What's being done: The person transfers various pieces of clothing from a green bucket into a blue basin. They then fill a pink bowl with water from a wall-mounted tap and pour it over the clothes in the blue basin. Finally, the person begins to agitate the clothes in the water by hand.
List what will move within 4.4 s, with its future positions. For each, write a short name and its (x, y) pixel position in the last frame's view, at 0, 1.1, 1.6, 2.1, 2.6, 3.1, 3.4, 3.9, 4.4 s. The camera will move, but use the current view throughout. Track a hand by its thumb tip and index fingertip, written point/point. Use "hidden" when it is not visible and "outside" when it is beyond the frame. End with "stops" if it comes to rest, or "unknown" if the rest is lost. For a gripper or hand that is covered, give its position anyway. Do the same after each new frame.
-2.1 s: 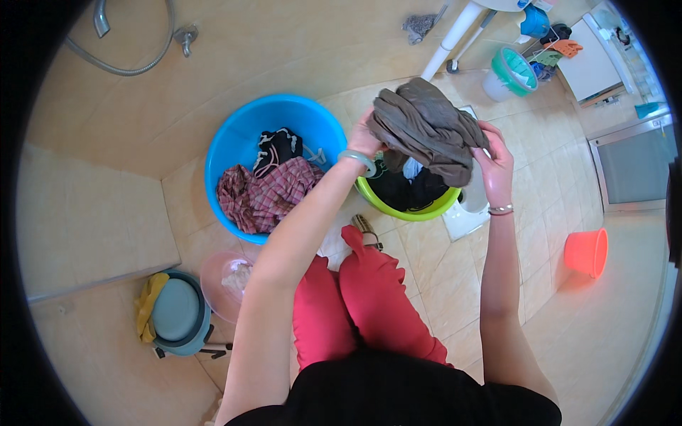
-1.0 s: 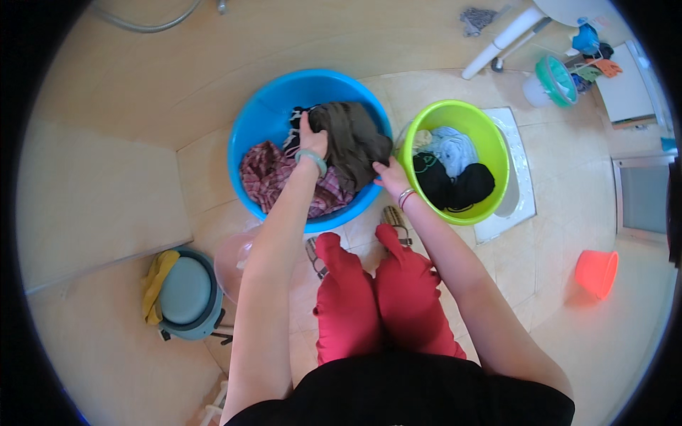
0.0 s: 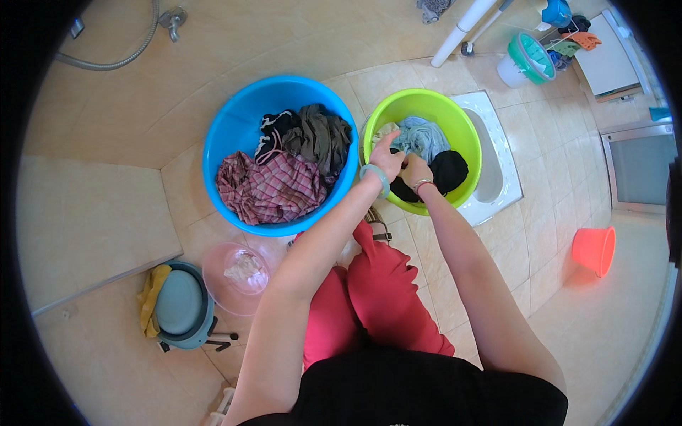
black garment with teal print: (404, 183) (227, 158) (243, 187) stops
black garment with straps: (449, 170) (449, 170) (449, 170) (435, 184) (365, 148) (259, 152) (274, 144) stops
light blue shirt: (423, 138) (423, 138) (423, 138) (423, 138) (423, 138) (423, 138) (423, 138) (416, 148) (422, 153)
left hand: (401, 154)/(397, 131) (222, 164)/(229, 152) (298, 162)/(301, 151) (404, 166)/(404, 155) (336, 147)/(354, 145) (228, 157)/(221, 151) (255, 151)/(237, 159) (347, 146)/(338, 138) (359, 162)/(359, 152)
right hand: (394, 174)/(406, 160) (270, 181)/(265, 161) (401, 172)/(398, 160) (431, 175)/(432, 173) (384, 159)/(377, 152) (278, 180)/(278, 161) (297, 162)/(292, 156) (413, 163)/(440, 153) (432, 167)/(441, 165)

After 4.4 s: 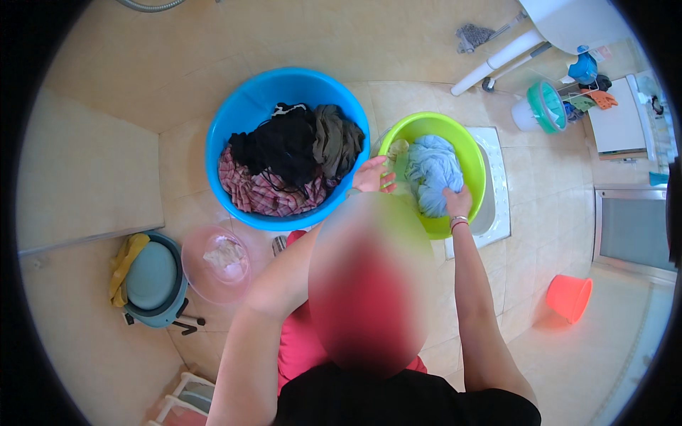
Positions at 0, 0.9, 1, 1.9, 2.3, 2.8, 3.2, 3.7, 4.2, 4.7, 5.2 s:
light blue shirt: (435, 173) (344, 143) (301, 157) (253, 163) (261, 161) (271, 171) stops
small white garment: hidden hidden hidden (388, 174) (388, 174) (397, 164) (413, 174) (457, 137) (327, 106) (253, 106) (269, 108)
left hand: (381, 168)/(383, 158) (323, 147)/(292, 112) (268, 152)/(251, 125) (266, 191)/(248, 155) (275, 184)/(257, 152) (349, 155)/(344, 136) (408, 162)/(419, 134) (478, 190)/(467, 136) (254, 121)/(262, 101) (199, 119)/(202, 121) (302, 129)/(312, 123)
right hand: (444, 188)/(452, 188) (394, 181)/(406, 158) (340, 168)/(352, 161) (269, 191)/(254, 157) (276, 178)/(267, 151) (394, 177)/(413, 153) (416, 172)/(421, 158) (508, 161)/(503, 141) (416, 119)/(405, 124) (257, 99)/(262, 92) (400, 123)/(371, 120)

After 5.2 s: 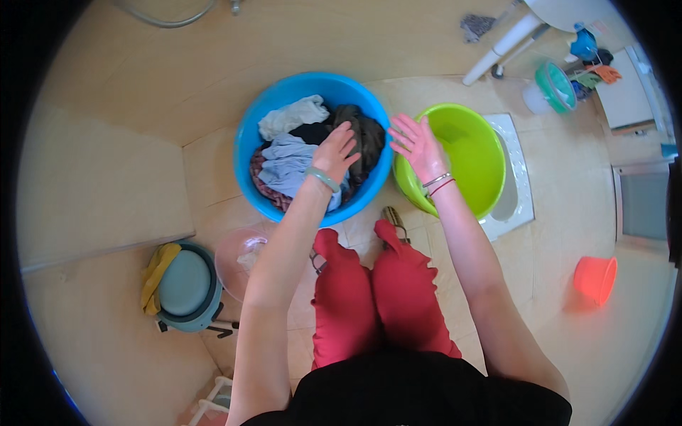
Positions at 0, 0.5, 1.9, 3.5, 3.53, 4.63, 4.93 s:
pale pink garment: (425, 142) (425, 142) (415, 144) (339, 163) stops
white and yellow garment: (429, 177) (429, 177) (429, 177) (446, 142) (451, 140) (356, 105) (296, 132)
left hand: (340, 129)/(346, 123) (432, 130)/(430, 130) (406, 113)/(422, 118) (409, 134)/(409, 128) (414, 137)/(413, 128) (319, 98)/(306, 84) (270, 124)/(263, 109)
right hand: (428, 117)/(401, 117) (437, 141)/(440, 139) (448, 135)/(447, 124) (460, 144)/(463, 146) (467, 143)/(469, 144) (422, 122)/(420, 113) (337, 142)/(337, 139)

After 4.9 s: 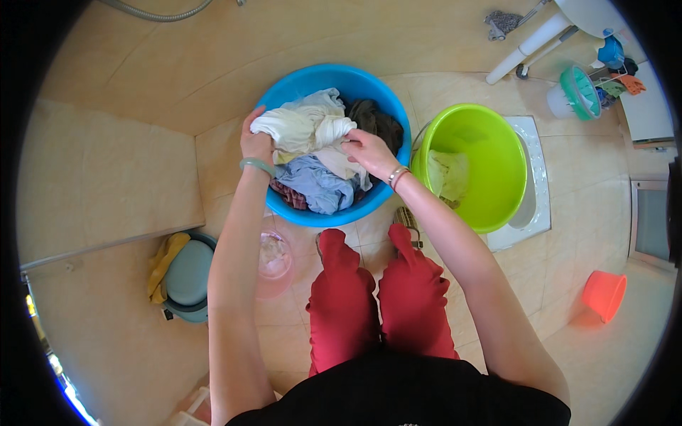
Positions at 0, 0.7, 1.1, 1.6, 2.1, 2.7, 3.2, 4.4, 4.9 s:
white and yellow garment: (302, 130) (286, 142) stops
white garment: (448, 174) (448, 174) (442, 157) (443, 163) (490, 155) (348, 114) stops
white and tan clothes bundle: (450, 201) (450, 201) (450, 201) (450, 201) (450, 201) (450, 201) (450, 201) (436, 185) (466, 166)
left hand: (269, 127)/(262, 110) (332, 120)/(327, 96) (402, 133)/(399, 117) (420, 135)/(424, 127) (451, 136)/(451, 147) (332, 94)/(335, 87) (337, 113)/(330, 96) (444, 152)/(452, 146) (448, 158)/(456, 113)
right hand: (342, 148)/(342, 143) (450, 152)/(453, 152) (438, 164)/(457, 146) (455, 162)/(461, 157) (523, 158)/(530, 151) (385, 92)/(378, 81) (342, 138)/(355, 112) (429, 174)/(434, 169) (483, 153)/(485, 151)

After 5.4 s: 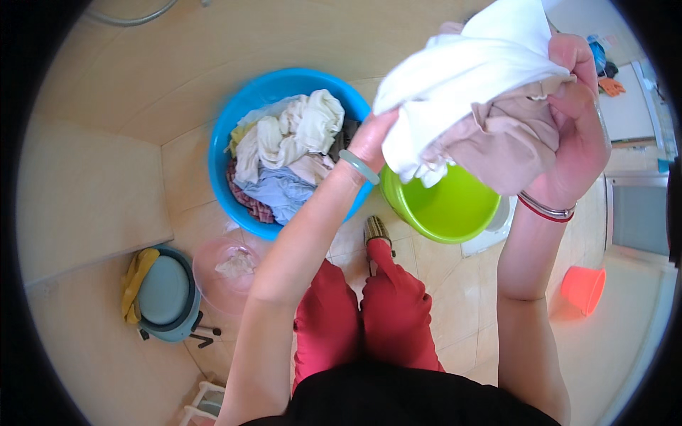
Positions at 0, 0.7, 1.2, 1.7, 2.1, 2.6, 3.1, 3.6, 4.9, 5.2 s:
white and tan clothes bundle: (480, 106) (280, 125) (278, 107) stops
lime green bucket: (443, 192) (443, 192) (443, 180) (446, 177) (442, 162) (400, 139) (369, 125) (399, 124) (444, 144) (444, 143)
left hand: (401, 107)/(411, 99) (239, 120)/(225, 122) (385, 173)/(367, 159) (405, 190)/(397, 167) (375, 192)/(369, 170) (302, 181)/(301, 168) (283, 196)/(291, 182) (304, 183)/(307, 170) (260, 189)/(265, 180) (208, 249)/(211, 241)
right hand: (557, 91)/(546, 65) (288, 150)/(284, 133) (411, 173)/(408, 164) (477, 221)/(483, 220) (495, 212)/(506, 208) (347, 209)/(377, 196) (212, 218)/(221, 208) (293, 193)/(314, 184) (439, 200)/(439, 196) (354, 251)/(348, 248)

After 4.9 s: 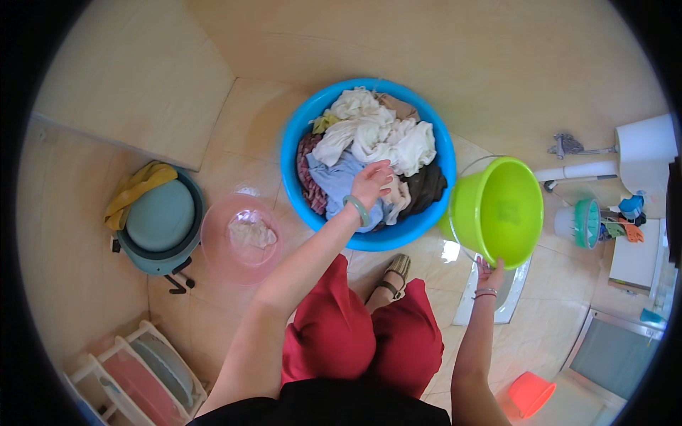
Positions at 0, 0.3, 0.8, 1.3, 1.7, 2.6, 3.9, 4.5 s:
pink bowl with white cloth: (243, 237) (243, 237) (238, 232) (240, 227) (244, 186) (383, 75) (383, 55) (387, 50)
left hand: (385, 167)/(388, 161) (271, 190)/(276, 184) (234, 210)/(234, 203) (234, 214)/(249, 212) (224, 182)/(245, 173) (350, 91)/(333, 66) (322, 77)/(296, 39) (335, 67)/(311, 33)
right hand: (502, 256)/(498, 253) (426, 267)/(414, 262) (245, 213)/(254, 206) (255, 212)/(257, 204) (277, 182)/(275, 177) (428, 95)/(422, 99) outside (314, 273)/(314, 272)

